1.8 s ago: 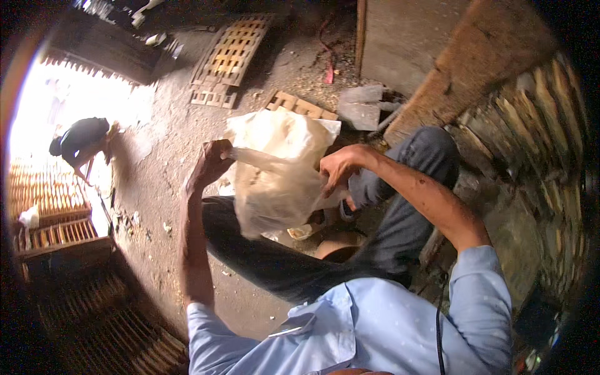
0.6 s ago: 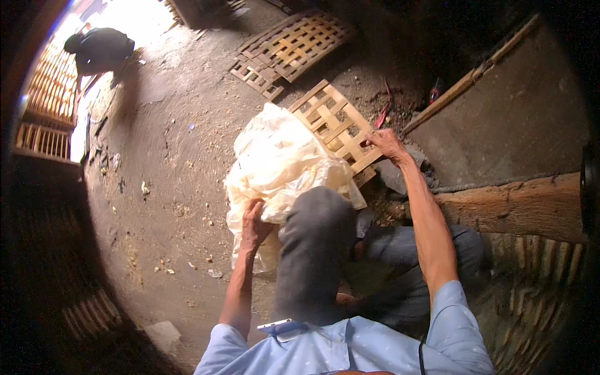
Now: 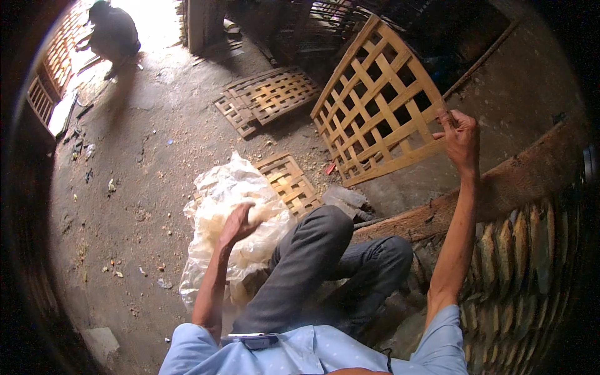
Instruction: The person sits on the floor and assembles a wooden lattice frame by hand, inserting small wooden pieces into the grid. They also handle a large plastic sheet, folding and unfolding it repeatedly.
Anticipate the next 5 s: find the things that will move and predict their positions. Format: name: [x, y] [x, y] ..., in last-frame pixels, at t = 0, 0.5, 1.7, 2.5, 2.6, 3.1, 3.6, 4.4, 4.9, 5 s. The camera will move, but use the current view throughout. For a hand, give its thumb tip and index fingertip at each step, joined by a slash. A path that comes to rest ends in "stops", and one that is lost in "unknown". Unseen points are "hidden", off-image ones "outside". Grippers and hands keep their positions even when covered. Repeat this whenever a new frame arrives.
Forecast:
woven bamboo lattice panel: [377, 103] [381, 66] [344, 157] [357, 155] [356, 155] [347, 146] [355, 146] [337, 152] [323, 151] [323, 153]
translucent plastic sheet: [239, 211] [226, 180] stops
left hand: [261, 221]/[252, 204] [342, 140]/[344, 106] [314, 189]/[316, 188] [334, 215]/[334, 203] [326, 200]/[328, 195] [301, 184]/[304, 183] [303, 187]/[307, 203] [273, 151]/[272, 156] [243, 164]/[258, 168] [248, 167]/[265, 171]
right hand: [440, 109]/[438, 120] [495, 90]/[456, 76] [415, 194]/[408, 188] [422, 199]/[414, 194] [422, 199]/[415, 193] [423, 205]/[413, 200] [426, 204]/[415, 198] [471, 173]/[482, 147] [404, 219]/[392, 196] [413, 219]/[389, 193]

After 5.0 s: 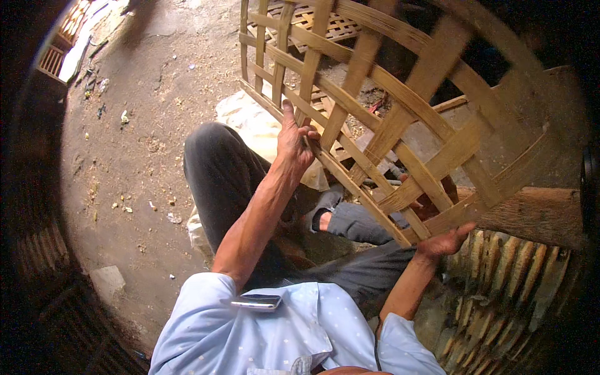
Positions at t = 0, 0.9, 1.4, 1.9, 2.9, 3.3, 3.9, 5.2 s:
woven bamboo lattice panel: [389, 108] [402, 100] [402, 97] [405, 111] [426, 143] [411, 143] [420, 111] [431, 125]
left hand: [281, 100]/[301, 107] [330, 113]/[335, 115] [280, 89]/[289, 91] [302, 98]/[305, 94] [262, 94]/[252, 86] [333, 129]/[331, 131] [368, 159]/[365, 149] [390, 209]/[389, 200]
right hand: [464, 217]/[443, 171] [476, 193]/[464, 177] [474, 200]/[463, 187] [474, 203]/[463, 188] [426, 215]/[426, 203] [458, 209]/[450, 196] [461, 196]/[450, 181] [463, 190]/[451, 177]

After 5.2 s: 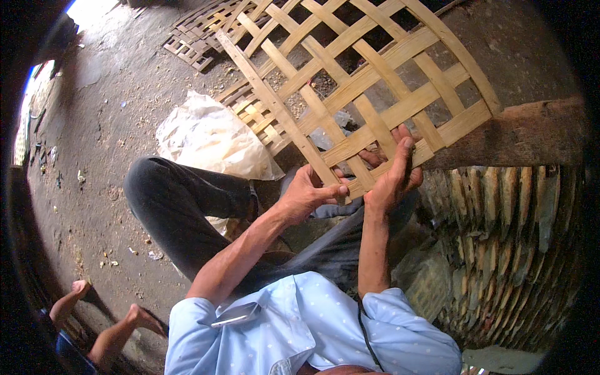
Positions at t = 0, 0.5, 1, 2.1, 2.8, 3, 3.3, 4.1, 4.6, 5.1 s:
woven bamboo lattice panel: [356, 80] [337, 71] [322, 64] [337, 63] [343, 96] [350, 92] [357, 91] [283, 72] [296, 75] [316, 79]
left hand: [341, 180]/[339, 170] [293, 132]/[300, 132] [269, 125]/[282, 128] [214, 118]/[218, 114] [281, 147]/[281, 110] [302, 151]/[304, 117] [300, 137]/[299, 109] [224, 108]/[239, 95] [237, 114]/[249, 101] [233, 115]/[238, 110]
right hand: [411, 137]/[397, 126] [406, 138]/[394, 128] [406, 144]/[397, 131] [422, 141]/[422, 129] [418, 151]/[418, 143] [430, 147]/[427, 138] [463, 146]/[433, 110] [395, 113]/[382, 105] [395, 129]/[390, 119] [392, 131]/[385, 116]

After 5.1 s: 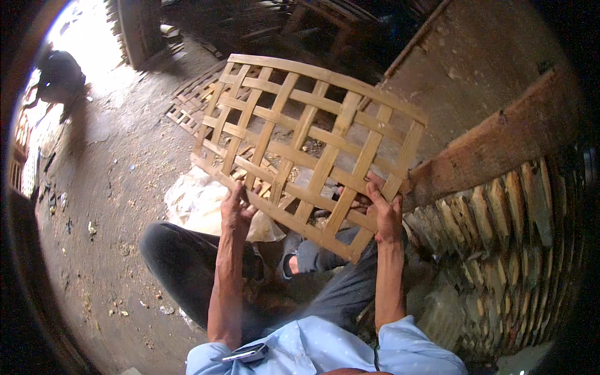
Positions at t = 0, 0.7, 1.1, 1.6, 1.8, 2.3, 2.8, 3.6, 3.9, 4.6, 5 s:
woven bamboo lattice panel: [302, 148] [295, 188] [294, 195] [289, 198] [296, 200] [302, 196] [294, 191] [327, 181] [408, 204] [439, 302] [431, 316]
left hand: [235, 185]/[239, 179] [321, 183]/[318, 151] [333, 184]/[324, 180] [323, 188]/[322, 182] [299, 176]/[304, 163] [310, 187]/[308, 192] [284, 169]/[290, 173] [244, 177]/[240, 165] [223, 156]/[221, 146] [404, 300]/[404, 293] [408, 312]/[412, 300]
right hand: [370, 184]/[364, 172] [355, 230]/[351, 219] [350, 241]/[348, 229] [348, 241]/[344, 233] [350, 238]/[347, 229] [358, 236]/[354, 228] [369, 229]/[368, 220] [399, 236]/[396, 223] [461, 269]/[463, 255] [481, 335]/[481, 335] [473, 330]/[475, 332]

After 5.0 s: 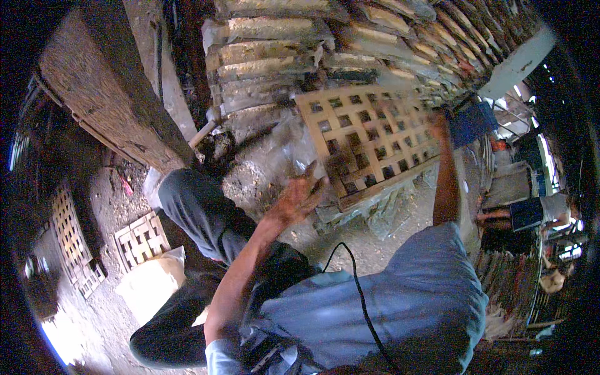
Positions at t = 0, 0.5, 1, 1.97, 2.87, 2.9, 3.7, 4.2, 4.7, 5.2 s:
woven bamboo lattice panel: [370, 141] [361, 151] [339, 149] stops
translucent plastic sheet: [152, 283] [152, 283] [152, 283] [178, 294] [139, 287] [138, 284] [126, 242] [121, 241] [139, 231] [135, 220]
left hand: [322, 189]/[316, 170] [108, 352]/[102, 340] [202, 330]/[198, 329] [182, 302]/[184, 301] [119, 335]/[121, 335] [120, 336]/[120, 335] [102, 280]/[101, 275] [100, 301]/[95, 297] [113, 282]/[92, 276] [106, 267]/[80, 258]
right hand: [428, 112]/[432, 110] [392, 118]/[391, 108] [143, 202]/[135, 198] [139, 196]/[134, 191] [63, 268]/[66, 264] [62, 264]/[68, 257] [59, 220]/[64, 226] [66, 176]/[71, 178] [73, 242]/[70, 243] [64, 217]/[72, 215]

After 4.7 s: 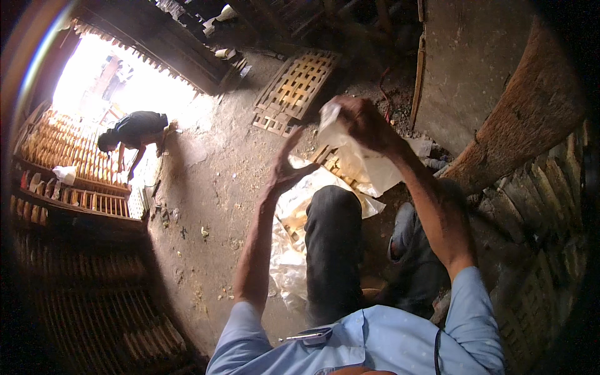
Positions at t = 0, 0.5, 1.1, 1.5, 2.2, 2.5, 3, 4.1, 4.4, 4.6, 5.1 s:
translucent plastic sheet: [361, 159] [370, 150] [363, 162] [362, 159] [351, 162] [345, 166] [354, 148] [320, 163] [306, 150] [324, 156] [314, 153]
left hand: [317, 164]/[303, 137] [335, 154]/[318, 119] [336, 137]/[335, 134] [313, 148]/[313, 147] [315, 149]/[310, 142] [317, 148]/[310, 144] [309, 153]/[307, 150] [305, 127]/[306, 118] [278, 111]/[281, 111] [293, 117]/[292, 119] [267, 104]/[274, 99]
right hand: [340, 110]/[331, 105] [361, 90]/[364, 97] [341, 134]/[350, 123] [354, 121]/[361, 114] [342, 111]/[350, 113] [334, 127]/[336, 122] [354, 96]/[365, 106] [328, 136]/[331, 133] [349, 148]/[358, 141] [322, 135]/[323, 123] [326, 134]/[327, 123]

